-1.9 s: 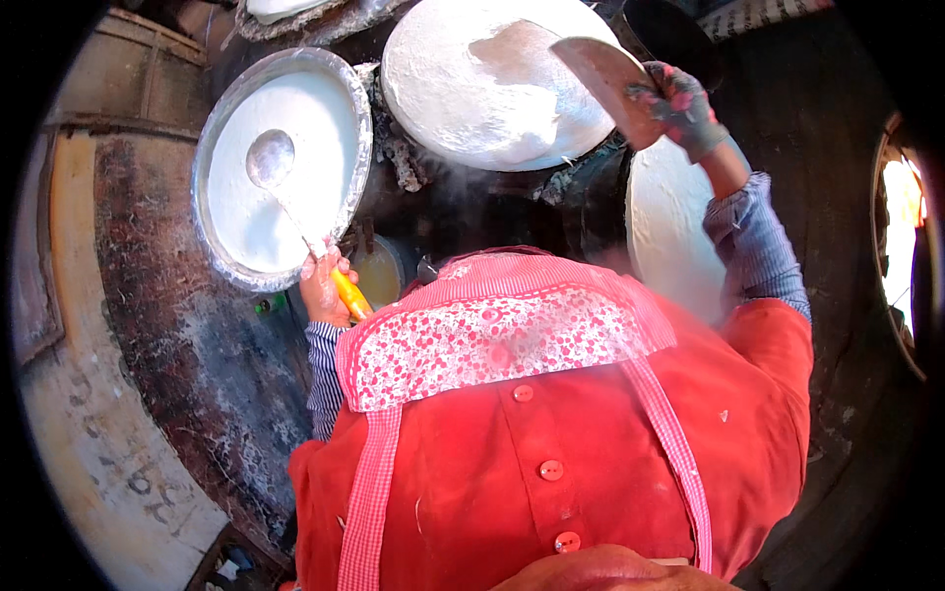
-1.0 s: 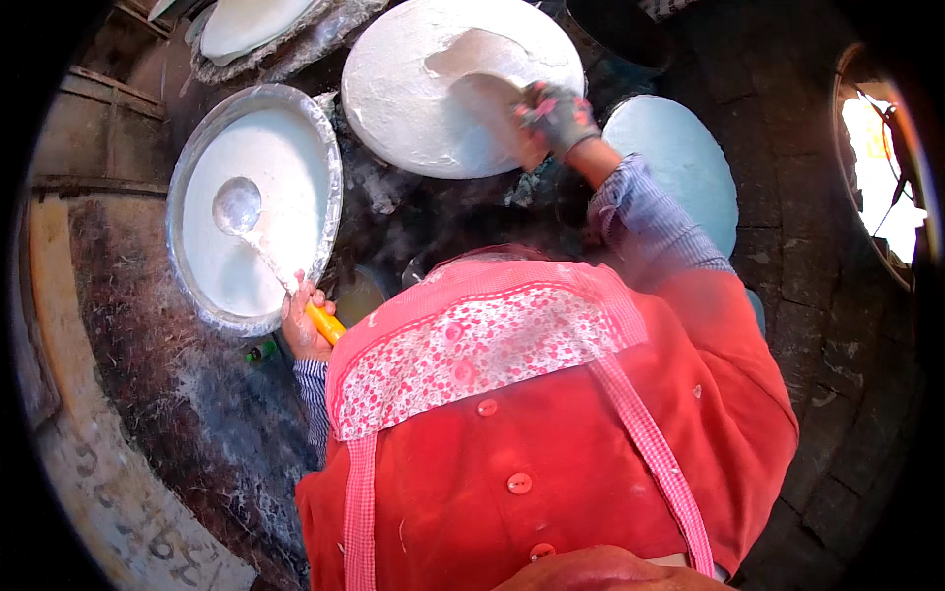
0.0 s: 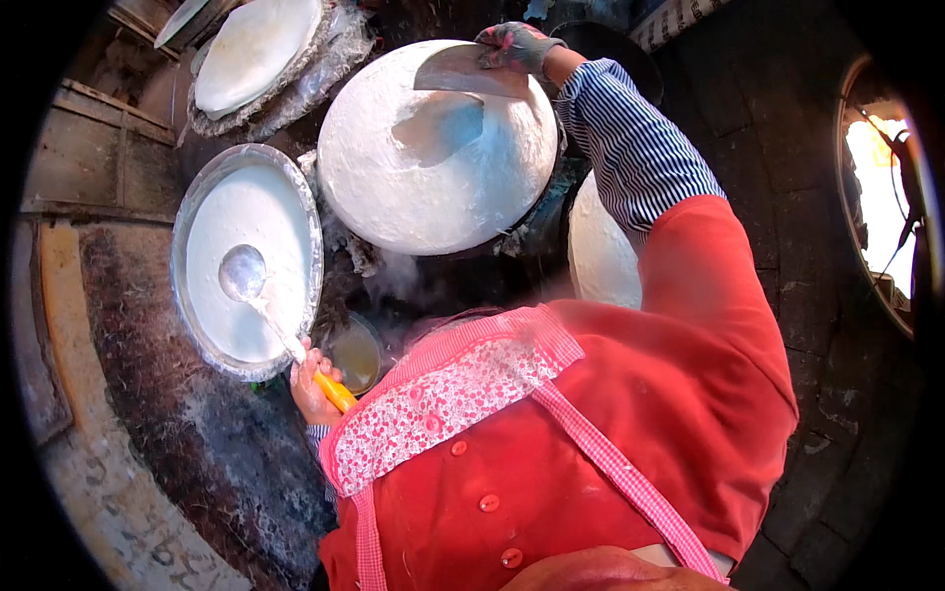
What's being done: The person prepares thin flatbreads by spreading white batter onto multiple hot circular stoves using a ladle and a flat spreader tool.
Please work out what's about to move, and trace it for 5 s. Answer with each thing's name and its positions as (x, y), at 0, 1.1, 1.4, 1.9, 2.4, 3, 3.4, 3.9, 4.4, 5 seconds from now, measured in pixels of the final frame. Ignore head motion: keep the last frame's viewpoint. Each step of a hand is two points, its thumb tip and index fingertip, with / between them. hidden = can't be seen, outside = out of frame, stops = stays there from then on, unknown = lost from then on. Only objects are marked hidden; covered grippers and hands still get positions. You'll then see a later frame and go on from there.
metal ladle with yellow handle: (282, 332) (269, 318) (259, 324) (260, 343) (259, 353) (273, 345) (274, 343) (281, 307) (388, 264) (267, 348)
flat half-moon batter spreader: (470, 71) (490, 110) (504, 118) (415, 130) (412, 175) (444, 177) (508, 146) (429, 175) (466, 174) (240, 235)
left hand: (310, 354)/(306, 339) (297, 340)/(291, 322) (294, 351)/(284, 332) (292, 366)/(282, 348) (293, 372)/(284, 356) (295, 365)/(294, 346) (298, 362)/(294, 344) (306, 335)/(302, 313) (398, 302)/(398, 283) (273, 358)/(283, 347)
right hand: (481, 64)/(474, 47) (490, 115)/(511, 105) (494, 108)/(515, 97) (436, 132)/(439, 122) (430, 161)/(422, 156) (470, 147)/(452, 150) (517, 157)/(520, 144) (467, 177)/(458, 168) (475, 183)/(492, 182) (258, 221)/(251, 214)

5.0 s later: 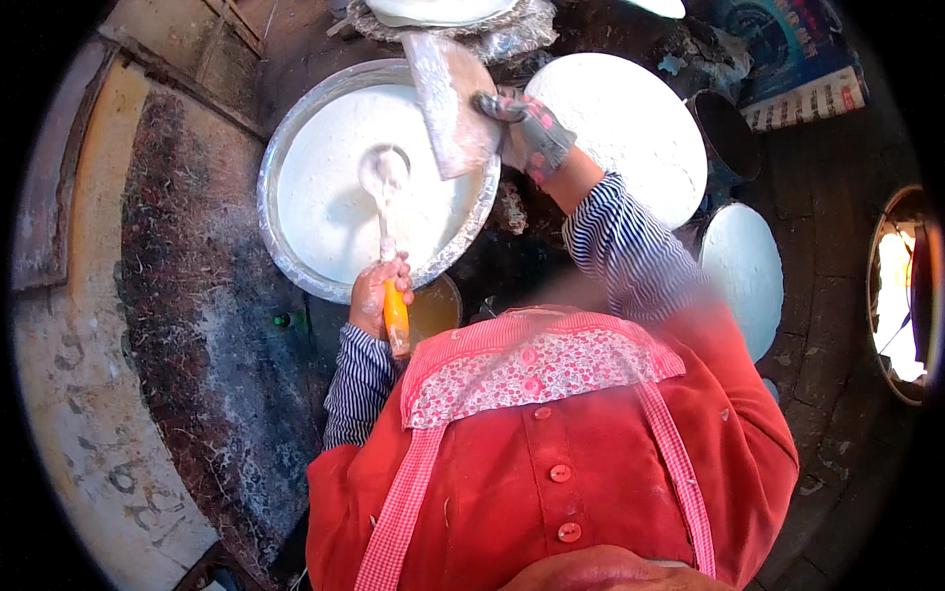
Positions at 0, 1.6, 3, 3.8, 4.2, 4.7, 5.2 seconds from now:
metal ladle with yellow handle: (388, 248) (389, 268) (318, 194) (352, 222) (357, 259) (374, 249) (402, 277)
flat half-moon batter spreader: (450, 103) (409, 170) (560, 255) (446, 261) (395, 257) (405, 259) (434, 270)
left hand: (395, 260)/(406, 254) (400, 288)/(415, 273) (340, 239)/(319, 212) (339, 231)/(372, 247) (349, 252)/(380, 272) (360, 246)/(388, 274) (402, 282)/(415, 280)
right hand: (486, 96)/(473, 90) (434, 166)/(433, 158) (577, 270)/(580, 255) (474, 282)/(479, 263) (665, 350)/(666, 346) (710, 450)/(728, 442) (506, 382)/(490, 363)

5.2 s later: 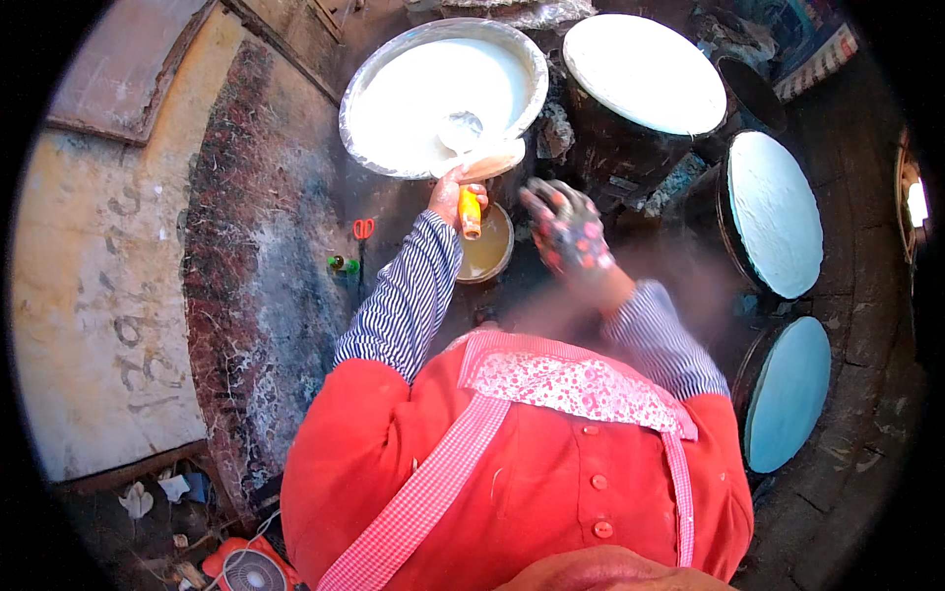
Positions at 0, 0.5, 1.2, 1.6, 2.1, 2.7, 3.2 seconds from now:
flat half-moon batter spreader: (492, 160) (506, 123) (562, 123) (604, 141) (596, 143) (574, 164) (523, 48)
left hand: (465, 164)/(475, 168) (444, 168)/(461, 182) (461, 175)/(476, 189) (373, 215)/(380, 225) (341, 140)/(347, 148) (330, 108)/(329, 112) (336, 82)/(336, 83)
right hand: (541, 222)/(528, 192) (519, 137)/(523, 131) (553, 121)/(567, 135) (589, 148)/(604, 158) (575, 152)/(584, 164) (583, 162)/(591, 170) (494, 55)/(503, 66)

